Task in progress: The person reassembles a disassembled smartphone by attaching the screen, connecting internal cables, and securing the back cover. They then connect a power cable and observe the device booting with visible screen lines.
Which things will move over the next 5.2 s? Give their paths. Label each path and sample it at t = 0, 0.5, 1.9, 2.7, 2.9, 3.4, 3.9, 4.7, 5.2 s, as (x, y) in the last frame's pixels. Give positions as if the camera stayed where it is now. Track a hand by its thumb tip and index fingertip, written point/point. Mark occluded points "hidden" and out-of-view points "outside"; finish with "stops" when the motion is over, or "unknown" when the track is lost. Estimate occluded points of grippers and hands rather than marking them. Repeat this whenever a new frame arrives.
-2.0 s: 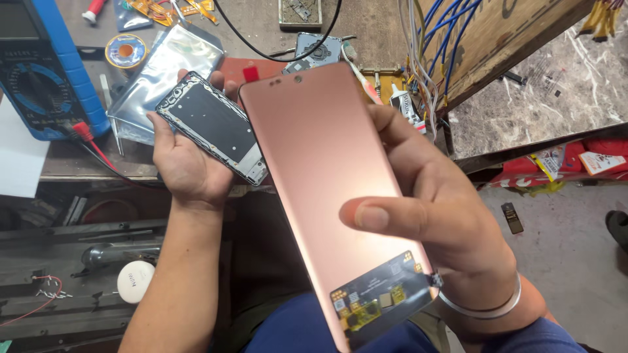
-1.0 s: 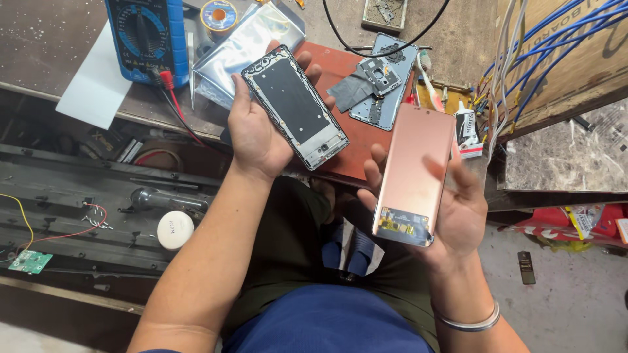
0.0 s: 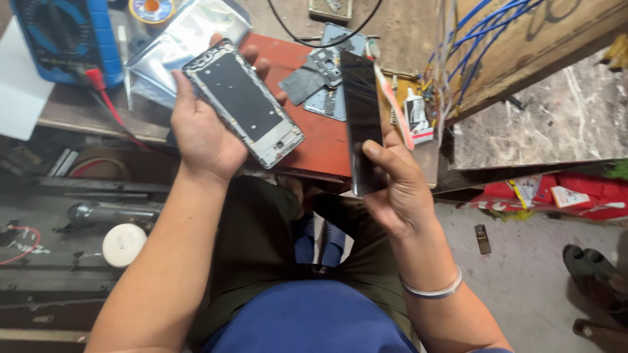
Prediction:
phone display panel with black front and copper back: (363, 123) (357, 44) (307, 48) (314, 48) stops
opened smartphone body with battery: (242, 104) (265, 122) (275, 122) stops
left hand: (172, 70)/(224, 32) (192, 72)/(257, 43) (203, 69)/(278, 50) (206, 71)/(280, 52) stops
right hand: (373, 150)/(370, 103) (363, 80)/(388, 18) (329, 116)/(340, 86) (335, 111)/(345, 95) (337, 110)/(345, 92) (342, 104)/(349, 90) (346, 98)/(350, 88) (346, 101)/(351, 91) (349, 116)/(360, 91)

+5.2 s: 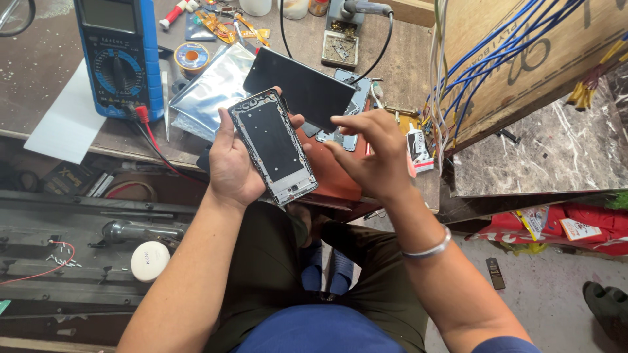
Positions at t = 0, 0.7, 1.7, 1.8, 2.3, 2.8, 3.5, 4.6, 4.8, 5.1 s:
phone display panel with black front and copper back: (300, 88) (302, 92) (318, 128) (315, 131) (306, 135) (303, 136) (299, 137) (296, 139) stops
left hand: (216, 105)/(275, 91) (217, 105)/(281, 94) (230, 94)/(280, 84) (231, 93)/(282, 83) (234, 95)/(292, 86) (237, 98)/(295, 91) (233, 96)/(292, 93) (236, 98)/(297, 90) (236, 98)/(295, 93) (234, 99)/(295, 96)
right hand: (331, 141)/(338, 121) (322, 101)/(316, 74) (328, 163)/(343, 127) (325, 167)/(339, 132) (319, 168)/(334, 134) (316, 169)/(331, 134) (314, 169)/(328, 135) (311, 170)/(324, 137) stops

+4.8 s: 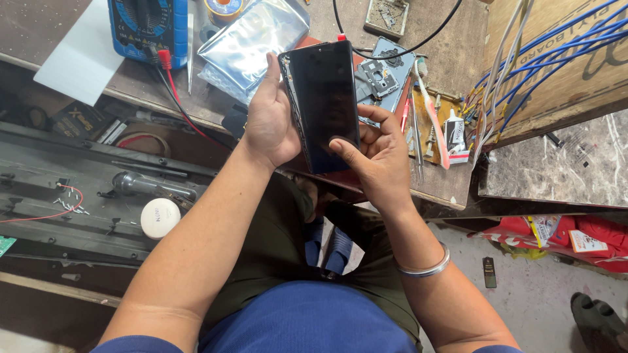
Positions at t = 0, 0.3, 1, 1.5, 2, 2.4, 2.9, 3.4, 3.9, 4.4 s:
phone display panel with black front and copper back: (325, 107) (324, 107) (319, 108) (319, 108) (319, 106) (315, 107) (313, 107) (311, 109) (310, 108) (304, 106)
opened smartphone body with battery: (295, 110) (295, 110) (317, 109) (318, 109) (318, 107) (315, 108) (313, 108) (311, 109) (310, 108) (304, 106)
left hand: (268, 53)/(332, 56) (266, 55)/(332, 59) (265, 53)/(336, 54) (267, 54)/(337, 54) (264, 53)/(334, 51) (261, 52)/(331, 49) (257, 52)/(330, 52) (294, 69)/(333, 60) (303, 85)/(331, 55) (295, 86)/(322, 45)
right hand: (337, 143)/(354, 108) (335, 143)/(352, 109) (332, 142)/(346, 108) (331, 143)/(347, 108) (330, 141)/(346, 107) (330, 141)/(347, 107) (328, 137)/(346, 111) (326, 137)/(344, 114) (323, 137)/(340, 114) (336, 137)/(354, 110)

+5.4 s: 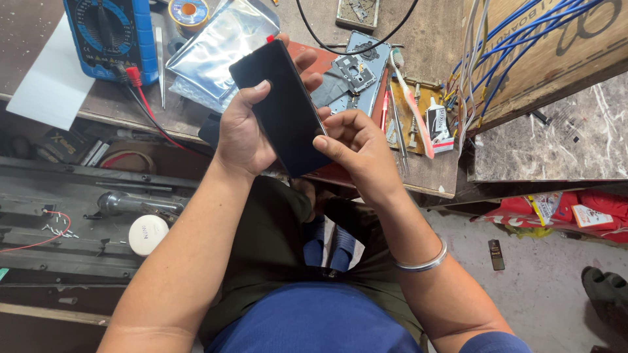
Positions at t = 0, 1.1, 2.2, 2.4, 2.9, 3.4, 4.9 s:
phone display panel with black front and copper back: (282, 108) (278, 106) (292, 102) (293, 102) (293, 101) (299, 104) (315, 97)
opened smartphone body with battery: (282, 108) (278, 106) (292, 102) (293, 102) (293, 101) (299, 104) (318, 98)
left hand: (265, 86)/(281, 37) (251, 81)/(272, 34) (290, 103)/(307, 57) (287, 104)/(303, 53) (284, 80)/(303, 60) (289, 88)/(287, 48) (324, 123)/(313, 85)
right hand: (319, 141)/(325, 125) (308, 153)/(307, 133) (332, 132)/(325, 128) (330, 137)/(320, 127) (323, 150)/(318, 129) (317, 152)/(321, 124) (323, 137)/(330, 109)

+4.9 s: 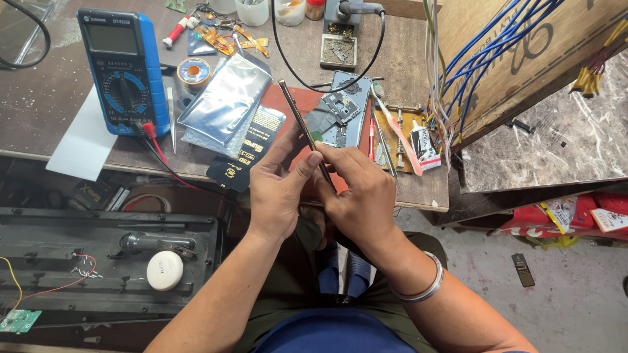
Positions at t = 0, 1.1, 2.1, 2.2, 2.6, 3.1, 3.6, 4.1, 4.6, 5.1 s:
opened smartphone body with battery: (307, 135) (275, 130) (281, 131) (282, 131) (282, 131) (283, 128) (282, 128) (285, 128) stops
left hand: (316, 156)/(303, 124) (257, 147)/(286, 110) (273, 149)/(288, 116) (276, 150)/(287, 116) (275, 148)/(288, 117) (282, 147)/(288, 118) (267, 143)/(290, 120) stops
right hand: (315, 169)/(318, 143) (345, 175)/(341, 161) (335, 169)/(332, 163) (335, 169)/(332, 163) (336, 168)/(334, 161) (333, 164)/(331, 159) (336, 168)/(333, 162) (338, 165)/(333, 161) stops

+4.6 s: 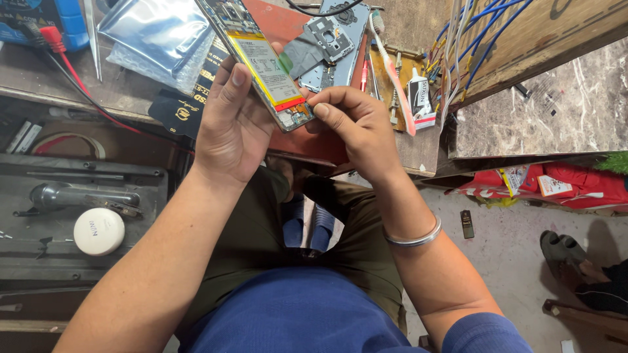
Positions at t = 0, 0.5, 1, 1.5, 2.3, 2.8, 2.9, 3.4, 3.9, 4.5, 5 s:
opened smartphone body with battery: (257, 55) (257, 55) (253, 56) (246, 55) (242, 69) (250, 83) (249, 84) (249, 88) (247, 95) (253, 92) (254, 86)
left hand: (234, 70)/(260, 44) (235, 70)/(259, 45) (227, 70)/(263, 49) (214, 66)/(257, 43) (224, 91)/(255, 58) (224, 101)/(250, 67) (225, 104)/(249, 66) (232, 119)/(244, 72) (237, 130)/(243, 74) (233, 111)/(244, 82) (238, 110)/(239, 79)
right hand: (322, 106)/(312, 103) (318, 109)/(312, 105) (315, 112)/(308, 106) (311, 124)/(303, 107) (316, 123)/(318, 111) (317, 137)/(323, 117) (318, 138)/(323, 118) (320, 143)/(331, 131) (320, 151)/(343, 140) (319, 144)/(349, 152) (314, 139)/(346, 149)

